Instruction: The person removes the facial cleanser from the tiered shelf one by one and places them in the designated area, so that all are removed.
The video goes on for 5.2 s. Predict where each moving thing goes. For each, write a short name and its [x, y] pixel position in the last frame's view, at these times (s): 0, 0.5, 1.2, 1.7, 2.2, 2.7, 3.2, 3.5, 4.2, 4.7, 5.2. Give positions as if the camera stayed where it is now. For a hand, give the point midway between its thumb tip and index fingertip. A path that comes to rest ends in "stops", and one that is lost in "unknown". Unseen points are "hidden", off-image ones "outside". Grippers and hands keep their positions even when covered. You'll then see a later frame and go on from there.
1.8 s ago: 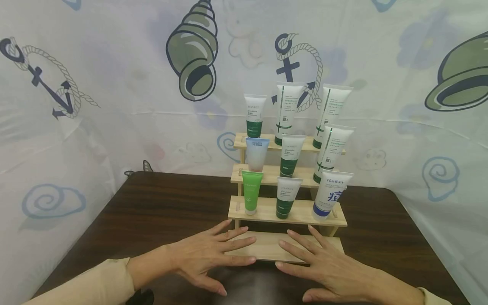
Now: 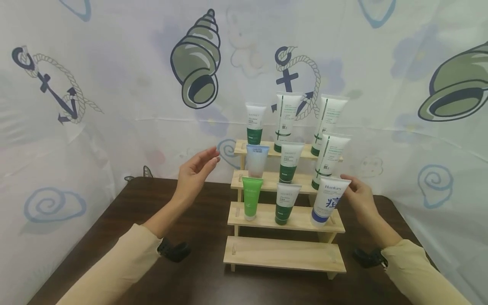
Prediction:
small white and green cleanser tube: [255, 124] [255, 124] [255, 124] [255, 125] [255, 125] [255, 124] [248, 126] [240, 127] [211, 145] [200, 172] [199, 191]
left hand: [209, 155] [216, 145] [235, 131] [242, 126] [245, 126] [245, 127] [239, 126] [231, 127] [202, 144] [192, 169] [191, 187]

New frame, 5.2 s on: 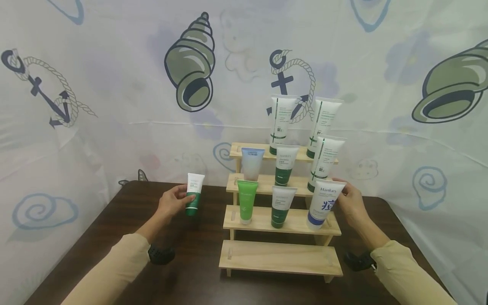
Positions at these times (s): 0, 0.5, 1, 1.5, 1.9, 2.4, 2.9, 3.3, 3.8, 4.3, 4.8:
small white and green cleanser tube: [194, 194] [194, 204] [194, 208] [193, 211] [193, 212] [191, 213] stops
left hand: [186, 191] [186, 201] [186, 205] [185, 208] [186, 208] [183, 208] [180, 209] [180, 209] [178, 196] [193, 158] [222, 126]

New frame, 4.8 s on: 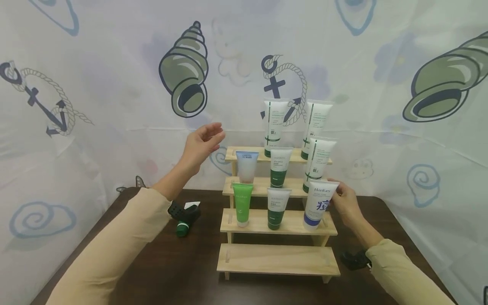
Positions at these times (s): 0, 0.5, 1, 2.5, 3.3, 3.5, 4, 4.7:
tall white cleanser tube with green cross: [274, 128] [274, 128] [274, 128] [273, 129] [266, 118] [256, 116] [216, 125] [187, 149]
left hand: [216, 130] [245, 120] [257, 115] [265, 119] [256, 107] [245, 105] [204, 113] [176, 138]

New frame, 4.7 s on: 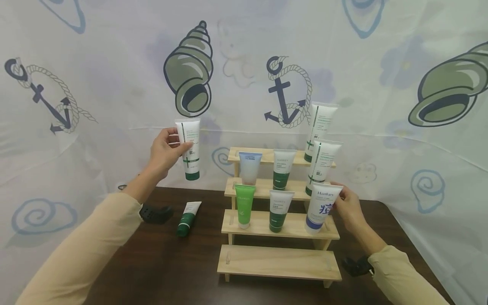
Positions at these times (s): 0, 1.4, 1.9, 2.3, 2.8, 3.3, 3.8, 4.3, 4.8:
tall white cleanser tube with green cross: [190, 149] [171, 201] [169, 209] [168, 214] [167, 217] stops
left hand: [179, 138] [166, 188] [165, 197] [164, 201] [163, 205] [164, 205] [163, 206] stops

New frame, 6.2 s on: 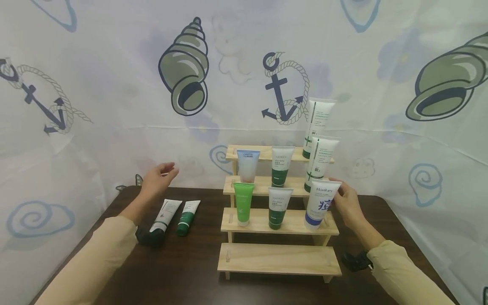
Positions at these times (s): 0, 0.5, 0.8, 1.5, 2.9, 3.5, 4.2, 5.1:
tall white cleanser tube with green cross: [316, 128] [316, 128] [316, 128] [316, 128] [316, 129] [309, 124] [283, 108] [221, 113]
left hand: [170, 167] [219, 125] [249, 113] [293, 109] [309, 115] [303, 110] [274, 92] [211, 97]

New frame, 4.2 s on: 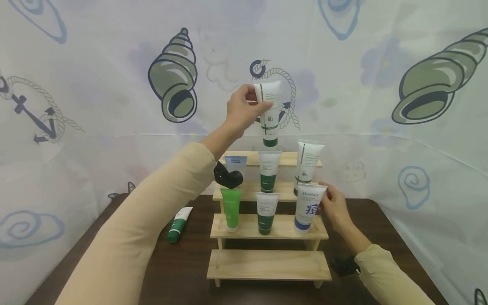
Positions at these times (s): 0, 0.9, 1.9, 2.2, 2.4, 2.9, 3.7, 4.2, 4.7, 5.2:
tall white cleanser tube with green cross: [269, 114] [209, 119] [158, 170] [151, 183] [146, 192] [137, 209] [134, 221] [135, 223] stops
left hand: [259, 98] [198, 104] [148, 154] [144, 167] [140, 176] [134, 193] [132, 206] [132, 209] [132, 211] [129, 212]

